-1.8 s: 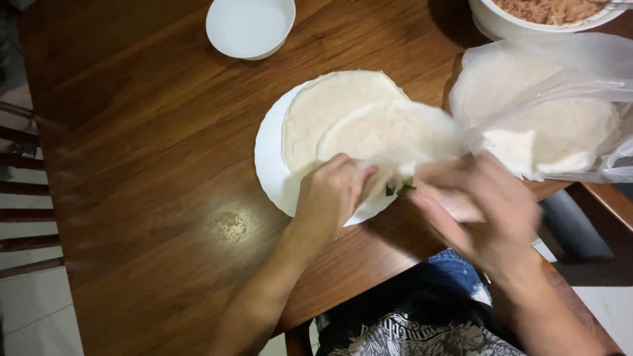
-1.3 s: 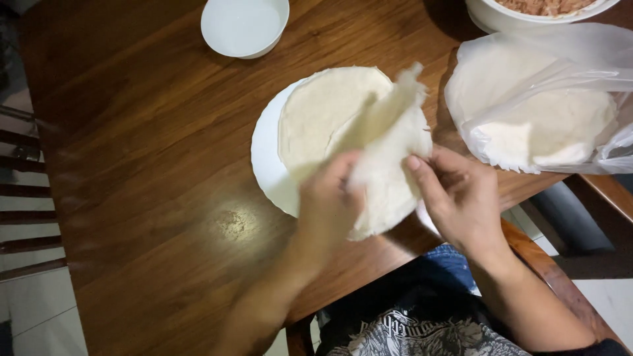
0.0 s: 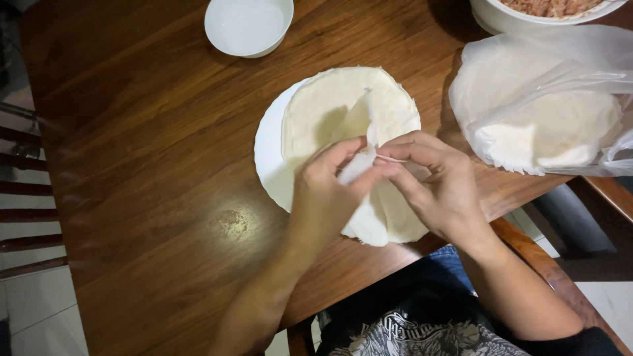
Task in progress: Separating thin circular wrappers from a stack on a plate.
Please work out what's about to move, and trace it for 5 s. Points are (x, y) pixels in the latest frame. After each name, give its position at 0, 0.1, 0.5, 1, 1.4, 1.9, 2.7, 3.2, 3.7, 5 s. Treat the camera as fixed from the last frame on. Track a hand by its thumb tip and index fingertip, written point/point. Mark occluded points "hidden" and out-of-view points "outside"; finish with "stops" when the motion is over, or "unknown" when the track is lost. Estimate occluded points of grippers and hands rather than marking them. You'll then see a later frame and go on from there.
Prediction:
thin round wrapper: (368, 183) (368, 188) (351, 187) (354, 172) (349, 177) (355, 177) (353, 181) (353, 172) (356, 174) (341, 157)
torn thin wrapper: (396, 193) (398, 196) (397, 186) (395, 186) (397, 172) (392, 177) (395, 171) (384, 169) (395, 173) (356, 152)
left hand: (395, 170)/(368, 142) (387, 169)/(368, 148) (338, 152)/(337, 148) (386, 180)/(341, 178) (347, 154)/(331, 160) (359, 144)/(338, 167) (377, 156)/(335, 163) (348, 152)/(335, 163) (355, 168)/(340, 158) (331, 173)/(305, 187)
right hand: (374, 165)/(372, 158) (378, 163)/(375, 159) (402, 140)/(400, 138) (390, 152)/(388, 151) (415, 131)/(414, 134) (400, 147)/(397, 147) (405, 138)/(404, 141) (401, 149)/(407, 130) (397, 149)/(413, 112) (331, 166)/(326, 160)

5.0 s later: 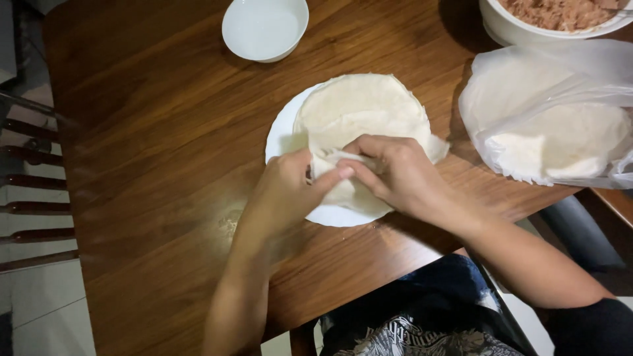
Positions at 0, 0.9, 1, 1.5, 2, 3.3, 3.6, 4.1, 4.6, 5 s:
thin round wrapper: (356, 158) (328, 169) (330, 178) (330, 192) (321, 162) (328, 166) (323, 171) (335, 186) (337, 187) (333, 183)
torn thin wrapper: (371, 153) (366, 149) (370, 159) (373, 178) (365, 153) (369, 153) (367, 137) (365, 143) (364, 143) (369, 154)
left hand: (346, 173)/(319, 186) (315, 159)/(321, 157) (324, 172)/(333, 161) (332, 154)/(332, 167) (291, 137)/(297, 156) (303, 154)/(296, 183) (310, 150)/(297, 182) (337, 162)/(319, 171) (331, 171)/(315, 180) (329, 158)/(310, 168)
right hand: (346, 167)/(341, 161) (370, 131)/(367, 121) (363, 126)/(365, 121) (356, 152)/(363, 156) (385, 135)/(394, 141) (390, 142)/(393, 139) (369, 151)/(375, 116) (357, 146)/(360, 135) (362, 149)/(365, 143) (382, 132)/(385, 135)

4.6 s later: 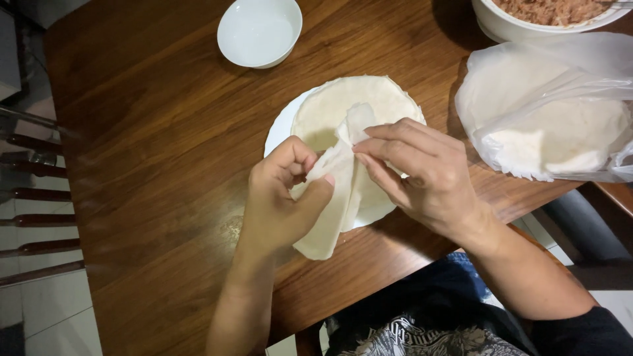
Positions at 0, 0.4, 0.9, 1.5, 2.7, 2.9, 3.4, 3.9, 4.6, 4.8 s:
thin round wrapper: (333, 193) (329, 189) (340, 192) (335, 186) (348, 218) (359, 218) (355, 206) (340, 200) (292, 208) (294, 193)
torn thin wrapper: (358, 148) (364, 159) (368, 158) (375, 152) (364, 188) (378, 188) (390, 166) (406, 149) (420, 150) (414, 150)
left hand: (327, 177)/(311, 187) (324, 164)/(305, 175) (340, 170)/(321, 181) (328, 161)/(315, 167) (339, 181)/(326, 211) (347, 181)/(341, 209) (326, 166)/(334, 199) (295, 163)/(308, 176) (233, 177)/(245, 190) (234, 168)/(252, 181)
right hand: (357, 154)/(359, 148) (377, 136)/(379, 139) (362, 146)/(363, 121) (366, 132)/(376, 131) (347, 173)/(348, 165) (350, 172)/(355, 163) (392, 123)/(399, 131) (429, 87)/(441, 110) (460, 81)/(468, 94) (461, 85)/(462, 103)

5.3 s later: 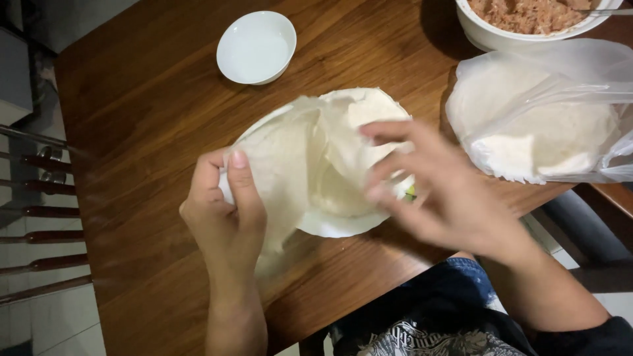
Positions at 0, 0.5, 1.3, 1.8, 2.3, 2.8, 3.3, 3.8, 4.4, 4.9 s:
thin round wrapper: (279, 173) (305, 198) (316, 214) (324, 214) (342, 217) (332, 207) (331, 209) (319, 201) (311, 219) (253, 201)
torn thin wrapper: (346, 153) (348, 168) (345, 193) (351, 184) (364, 174) (366, 169) (380, 170) (381, 167) (391, 182) (444, 168)
left hand: (232, 156)/(244, 170) (283, 175)/(297, 165) (319, 180)/(318, 189) (310, 169)/(314, 192) (323, 175)/(324, 186) (312, 169)/(313, 182) (314, 169)/(317, 167) (294, 169)/(299, 169) (288, 167)/(293, 168) (207, 160)/(206, 160)
right hand: (372, 202)/(372, 188) (359, 140)/(353, 142) (329, 178)/(336, 176) (340, 171)/(345, 177) (348, 156)/(357, 164) (359, 148)/(370, 155) (364, 154)/(377, 156) (378, 140)/(388, 142) (369, 139)/(381, 145) (481, 123)/(475, 140)

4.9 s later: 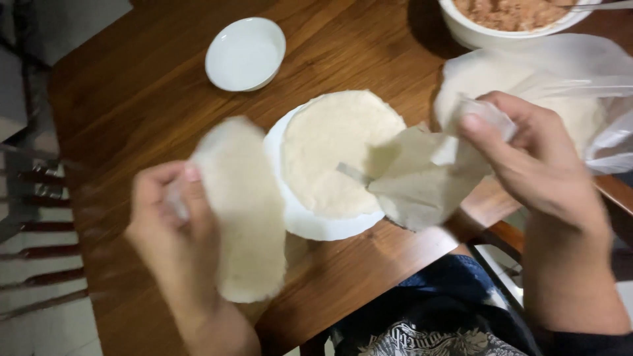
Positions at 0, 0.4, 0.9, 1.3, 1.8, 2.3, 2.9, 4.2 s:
thin round wrapper: (242, 208) (324, 177) (340, 184) (340, 184) (340, 184) (340, 184) (340, 184) (320, 191)
torn thin wrapper: (430, 168) (596, 223) (548, 177) (522, 123) (527, 135) (543, 128) (540, 135) (514, 134)
clear plastic bag of wrappers: (539, 89) (539, 89) (561, 69) (567, 95) (573, 99) (551, 99) (548, 109) (539, 121)
left hand: (194, 170)/(193, 169) (415, 147)/(409, 122) (514, 119)/(537, 57) (451, 153)/(521, 83) (469, 148)/(539, 85) (550, 143)/(566, 132) (511, 135)/(486, 121) (372, 243)/(351, 212)
right hand: (464, 123)/(460, 139) outside (598, 99)/(584, 96) (540, 80)/(528, 79) (525, 90)/(536, 100) (592, 90)/(580, 54) (557, 102)/(578, 82) (468, 157)/(468, 164)

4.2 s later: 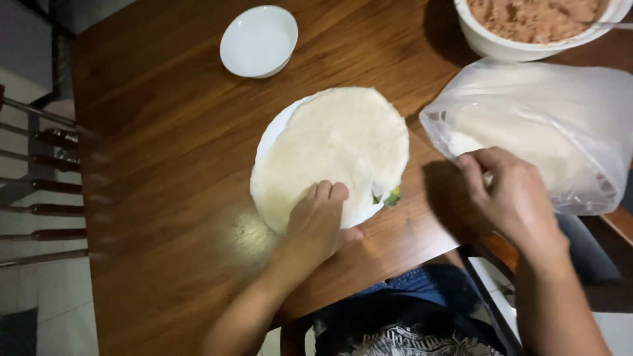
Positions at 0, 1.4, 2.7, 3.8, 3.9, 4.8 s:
thin round wrapper: (309, 178) (303, 168) (306, 168) (314, 177) (313, 177) (321, 156)
clear plastic bag of wrappers: (534, 133) (502, 133) stops
left hand: (358, 238)/(342, 205) (343, 197)/(342, 167) (344, 205)/(336, 201) (337, 195)/(328, 198) (335, 194)/(325, 197) (331, 182)/(332, 184)
right hand: (463, 163)/(463, 171) (353, 198)/(355, 193) (344, 194)/(352, 186) (350, 189)/(357, 192) (348, 189)/(357, 194) (364, 179)/(372, 162)

